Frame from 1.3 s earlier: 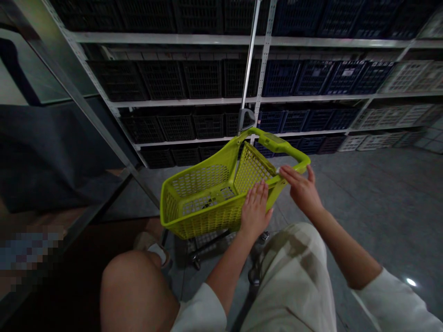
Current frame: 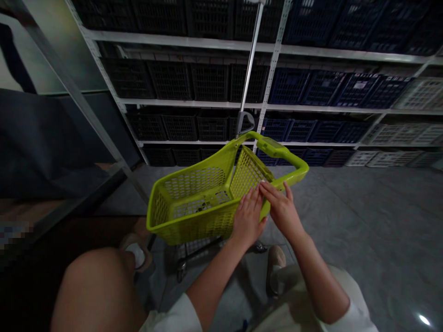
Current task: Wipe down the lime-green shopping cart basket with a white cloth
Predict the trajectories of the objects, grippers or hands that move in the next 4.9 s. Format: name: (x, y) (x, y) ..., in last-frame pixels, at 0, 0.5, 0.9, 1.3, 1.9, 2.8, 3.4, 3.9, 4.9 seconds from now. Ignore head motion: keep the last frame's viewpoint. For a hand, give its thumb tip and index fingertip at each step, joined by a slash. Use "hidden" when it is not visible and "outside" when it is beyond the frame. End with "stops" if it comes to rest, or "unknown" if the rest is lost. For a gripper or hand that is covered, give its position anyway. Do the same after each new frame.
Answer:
lime-green shopping cart: (218, 195) (221, 191) (220, 186) (220, 183) (220, 183) (222, 184) stops
small white cloth: (262, 184) (267, 177) (269, 169) (285, 160) (262, 172) (280, 163) (263, 173) (278, 165) (292, 160)
left hand: (266, 216)/(263, 190) (268, 209)/(266, 185) (268, 202)/(264, 179) (267, 200)/(264, 178) (267, 200)/(263, 178) (271, 201)/(266, 178) (269, 201)/(265, 178) (272, 202)/(267, 179) (271, 205)/(267, 182)
right hand: (274, 201)/(258, 186) (280, 192)/(264, 180) (281, 183)/(266, 170) (291, 174)/(279, 160) (277, 182)/(261, 172) (290, 177)/(277, 163) (279, 184)/(262, 174) (288, 180)/(274, 166) (300, 176)/(290, 162)

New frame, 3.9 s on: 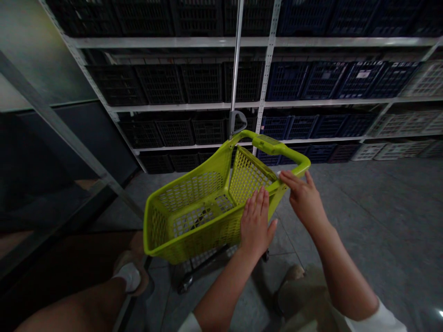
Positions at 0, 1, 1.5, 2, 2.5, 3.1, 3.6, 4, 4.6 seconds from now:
lime-green shopping cart: (217, 199) (217, 202) (211, 210) (208, 228) (205, 234) stops
small white cloth: (280, 173) (296, 167) (301, 173) (313, 191) (320, 199) (277, 220) (265, 226) (281, 218) (270, 224)
left hand: (275, 218)/(268, 191) (274, 222)/(268, 194) (274, 236)/(265, 205) (276, 266)/(268, 228) (274, 283)/(265, 239) (276, 287)/(266, 239) stops
right hand: (293, 191)/(275, 174) (307, 185)/(293, 168) (315, 193)/(298, 174) (331, 216)/(308, 192) (338, 229)/(314, 200) (302, 254)/(272, 224) (291, 258)/(262, 231) (306, 249)/(278, 220) (302, 254)/(270, 227)

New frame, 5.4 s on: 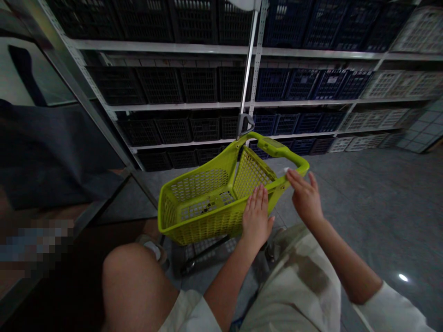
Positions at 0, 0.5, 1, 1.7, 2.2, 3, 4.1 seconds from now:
small white cloth: (287, 171) (273, 177) (272, 178) (298, 166) (296, 168) (274, 183) (301, 161)
right hand: (298, 189)/(284, 173) (287, 194)/(270, 179) (286, 196)/(269, 181) (305, 187)/(295, 168) (304, 191)/(294, 173) (292, 200)/(274, 188) (310, 177)/(298, 164)

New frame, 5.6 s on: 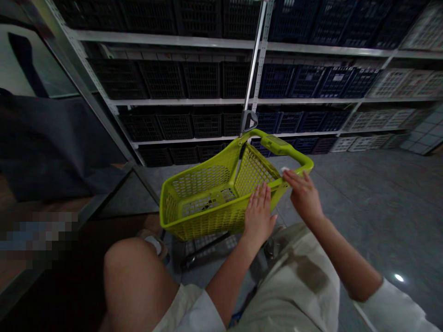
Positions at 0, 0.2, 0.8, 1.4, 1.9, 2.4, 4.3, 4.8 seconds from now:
lime-green shopping cart: (229, 189) (230, 189) (229, 189) (229, 188) (230, 187) (236, 176) (252, 175) (242, 167)
small white cloth: (284, 170) (295, 164) (305, 160) (267, 180) hidden hidden hidden (260, 159)
left hand: (275, 214)/(269, 187) (275, 214)/(270, 187) (276, 214)/(270, 187) (275, 213)/(270, 186) (273, 209)/(270, 184) (247, 194)/(246, 174) (262, 135)/(292, 80) (239, 191)/(245, 173)
right hand: (297, 187)/(280, 173) (305, 181)/(288, 168) (311, 177)/(296, 164) (282, 191)/(266, 181) (311, 168)/(297, 163) (294, 172)/(283, 166) (226, 192)/(215, 177) (268, 177)/(259, 166)

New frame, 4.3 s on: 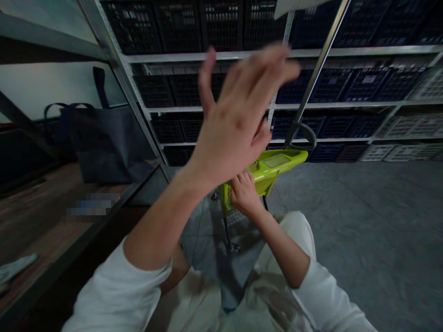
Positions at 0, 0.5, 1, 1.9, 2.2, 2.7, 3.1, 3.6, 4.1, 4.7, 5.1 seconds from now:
lime-green shopping cart: (258, 173) (249, 166) (243, 162) (240, 165) stops
small white cloth: hidden (266, 161) (270, 164) (247, 172) (239, 172) (257, 165) (253, 169) (259, 167) (259, 167) (234, 174) (235, 172)
left hand: (257, 137)/(279, 98) (245, 187)/(250, 171) (244, 185)/(247, 173) (237, 188)/(240, 176) (235, 187)/(239, 176) (233, 188)/(237, 173) (232, 193)/(233, 177) stops
right hand: (233, 187)/(225, 173) (273, 177)/(265, 166) (269, 173)/(272, 168) (255, 184)/(249, 170) (258, 187)/(243, 171) (266, 187)/(255, 168) (262, 191)/(253, 171) (266, 190)/(257, 169) (263, 189)/(255, 169) (245, 195)/(236, 175) (245, 194)/(233, 173)

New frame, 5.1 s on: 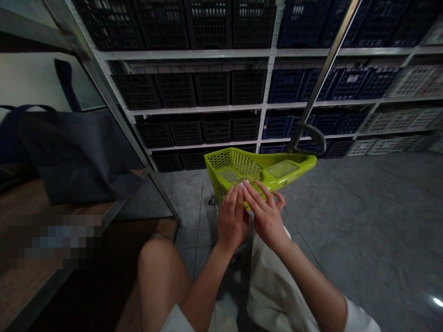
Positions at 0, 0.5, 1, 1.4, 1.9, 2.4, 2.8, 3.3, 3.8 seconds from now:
small white cloth: (245, 183) (246, 185) (259, 183) (270, 176) (270, 177) (267, 178) (272, 176) (268, 178) (266, 177)
right hand: (258, 207)/(244, 185) (256, 215)/(246, 188) (264, 213)/(258, 183) (276, 208)/(269, 177) (274, 209)/(268, 179) (273, 208)/(266, 179) (277, 206)/(270, 176) (277, 205)/(264, 178) (275, 206)/(262, 178)

